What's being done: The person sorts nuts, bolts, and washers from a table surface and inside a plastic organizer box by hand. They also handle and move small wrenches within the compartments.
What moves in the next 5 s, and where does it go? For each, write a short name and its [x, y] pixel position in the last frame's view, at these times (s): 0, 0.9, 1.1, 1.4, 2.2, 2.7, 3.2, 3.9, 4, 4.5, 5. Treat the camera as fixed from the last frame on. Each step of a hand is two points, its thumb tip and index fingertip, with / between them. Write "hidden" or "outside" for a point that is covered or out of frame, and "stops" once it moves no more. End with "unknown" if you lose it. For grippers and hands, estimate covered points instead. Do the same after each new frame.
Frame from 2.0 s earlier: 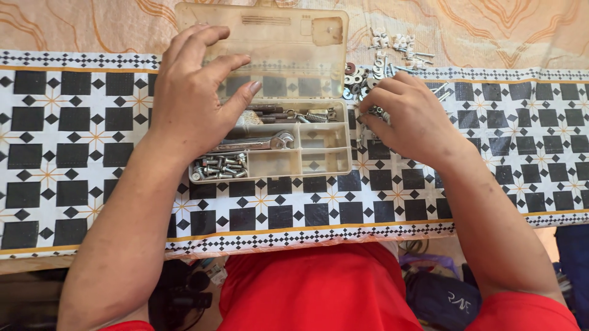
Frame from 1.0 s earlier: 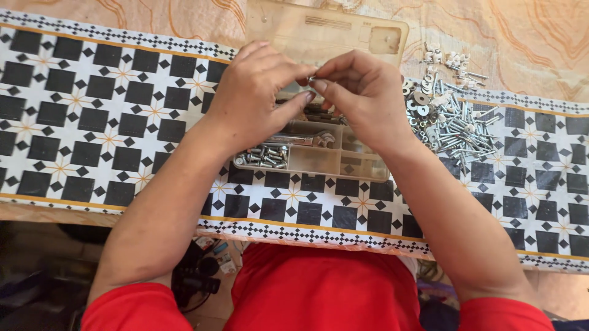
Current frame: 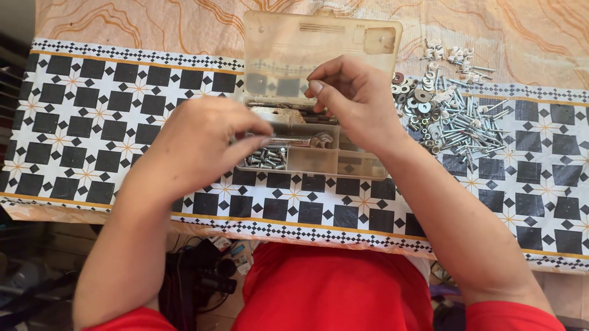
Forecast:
short silver bolt: [271, 136] [267, 160] [272, 159] [275, 159] hidden hidden hidden hidden hidden hidden hidden
left hand: [265, 143]/[265, 131] [259, 163]/[256, 154] [263, 164]/[258, 158] [266, 163]/[260, 159] [250, 165]/[257, 163] [256, 172]/[258, 169] [258, 173]/[257, 171] [260, 168]/[262, 158] [261, 168]/[262, 162] [275, 164]/[271, 153] [293, 122]/[291, 90]
right hand: [317, 87]/[314, 79] [314, 91]/[309, 85] [313, 91]/[308, 84] [312, 91]/[308, 85] [311, 92]/[309, 84] [311, 93]/[307, 84] [311, 91]/[307, 84] [310, 91]/[307, 86] [309, 91]/[306, 84] [308, 90]/[306, 83] [406, 77]/[405, 65]

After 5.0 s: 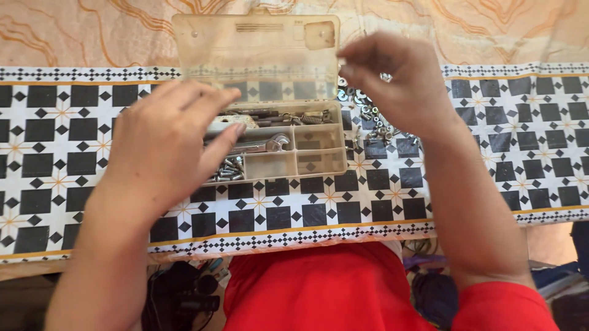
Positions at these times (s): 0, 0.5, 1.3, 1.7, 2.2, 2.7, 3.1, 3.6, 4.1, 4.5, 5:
short silver bolt: hidden [370, 135] [360, 117] [276, 92] [252, 97] [253, 96] [252, 91] [249, 93] [250, 92] [244, 91] [227, 91]
left hand: [242, 126]/[234, 93] [241, 94]/[238, 71] [244, 93]/[241, 73] [244, 99]/[241, 75] [248, 106]/[249, 86] [250, 104]/[247, 89] [248, 100]/[247, 83] [243, 100]/[244, 84] [248, 102]/[244, 81] [242, 98]/[243, 81] [222, 100]/[220, 86]
right hand: [345, 68]/[342, 56] [380, 141]/[371, 130] [368, 115]/[363, 107] [281, 100]/[285, 91] [262, 98]/[268, 86] [263, 98]/[265, 88] [262, 95]/[264, 86] [260, 98]/[262, 87] [262, 98]/[262, 80] [262, 96]/[264, 73] [262, 99]/[260, 79]

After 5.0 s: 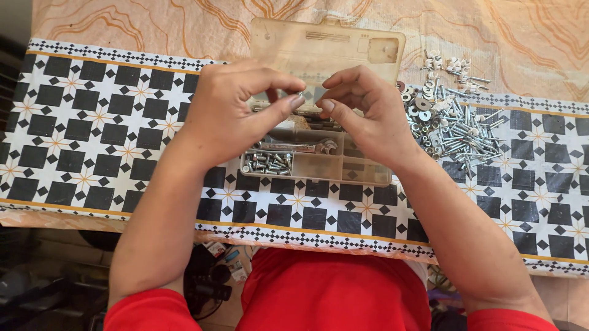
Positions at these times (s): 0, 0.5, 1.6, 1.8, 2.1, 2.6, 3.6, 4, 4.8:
short silver bolt: [302, 94] [281, 146] [284, 166] [284, 167] hidden hidden hidden hidden hidden
left hand: [296, 101]/[297, 88] [273, 149]/[279, 140] [276, 169]/[276, 158] [276, 173]/[276, 164] [276, 175]/[280, 167] [277, 173]/[279, 165] [280, 168]/[279, 161] [286, 157]/[285, 149] [326, 92]/[321, 50]
right hand: [327, 105]/[329, 86] [326, 107]/[327, 91] [325, 106]/[325, 90] [325, 106]/[326, 90] [325, 106]/[326, 90] [325, 106]/[326, 90] [324, 107]/[325, 91] [328, 104]/[329, 88] [427, 129]/[422, 117]

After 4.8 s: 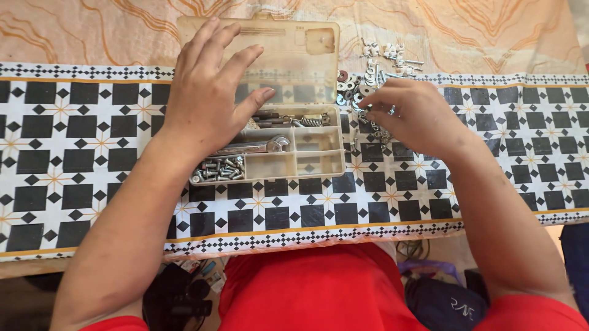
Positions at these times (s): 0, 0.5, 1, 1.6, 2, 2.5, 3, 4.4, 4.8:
short silver bolt: hidden hidden [342, 105] [274, 79] [265, 90] [242, 114] [221, 168] [218, 163] hidden
left hand: [267, 91]/[255, 49] [265, 82]/[255, 62] [260, 86]/[254, 73] [254, 88]/[252, 66] [260, 97]/[263, 80] [235, 119]/[237, 104] [213, 172]/[215, 158] [208, 165]/[214, 157] [211, 164]/[215, 157]
right hand: [369, 115]/[363, 105] [369, 126]/[360, 115] [348, 105]/[348, 96] [282, 85]/[281, 75] [276, 88]/[275, 69] [278, 83]/[277, 64] [275, 89]/[273, 71] stops

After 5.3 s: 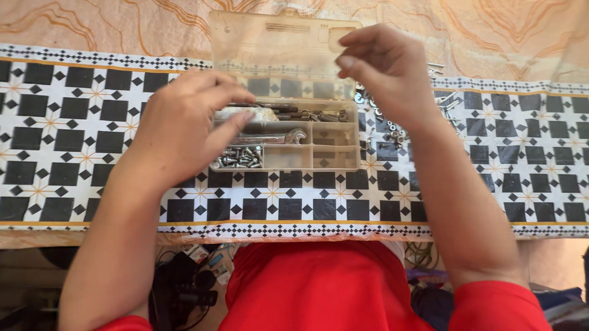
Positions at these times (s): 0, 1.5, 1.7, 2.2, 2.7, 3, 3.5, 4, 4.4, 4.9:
short silver bolt: hidden [378, 138] [378, 138] [378, 138] [378, 138] [379, 141] [370, 147] [317, 103] [279, 91] [280, 92]
left hand: [248, 114]/[248, 100] [274, 80]/[270, 60] [274, 81]/[271, 60] [273, 80]/[270, 60] [271, 81]/[268, 61] [272, 81]/[269, 61] [271, 82]/[268, 61] [269, 81]/[265, 60] [268, 89]/[273, 67] [271, 97]/[277, 81]
right hand: [345, 64]/[344, 46] [398, 125]/[392, 119] [391, 110]/[390, 103] [380, 102]/[384, 95] [378, 111]/[380, 107] [388, 147]/[384, 140] [369, 155]/[368, 140] [327, 108]/[319, 98] [288, 92]/[290, 81] [290, 92]/[295, 83]

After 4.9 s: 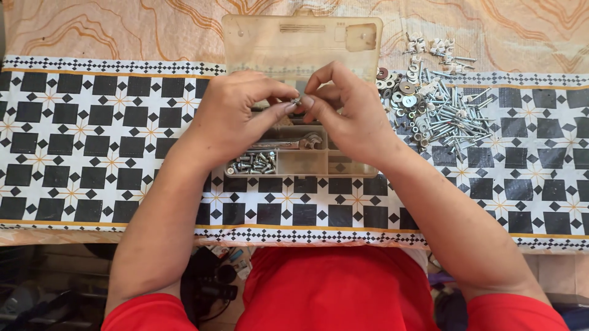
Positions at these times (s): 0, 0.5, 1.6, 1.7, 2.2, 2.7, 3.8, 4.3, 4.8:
short silver bolt: [296, 101] [264, 117] hidden hidden hidden hidden hidden hidden hidden
left hand: [287, 107]/[293, 91] [253, 120]/[261, 108] [234, 172]/[246, 162] [233, 171]/[248, 162] [233, 170]/[243, 161] [242, 165]/[241, 160] [231, 163]/[246, 154] [232, 175]/[238, 160] [234, 179]/[252, 161]
right hand: [306, 101]/[312, 91] [309, 103]/[308, 84] [306, 108]/[304, 83] [306, 109]/[304, 84] stops

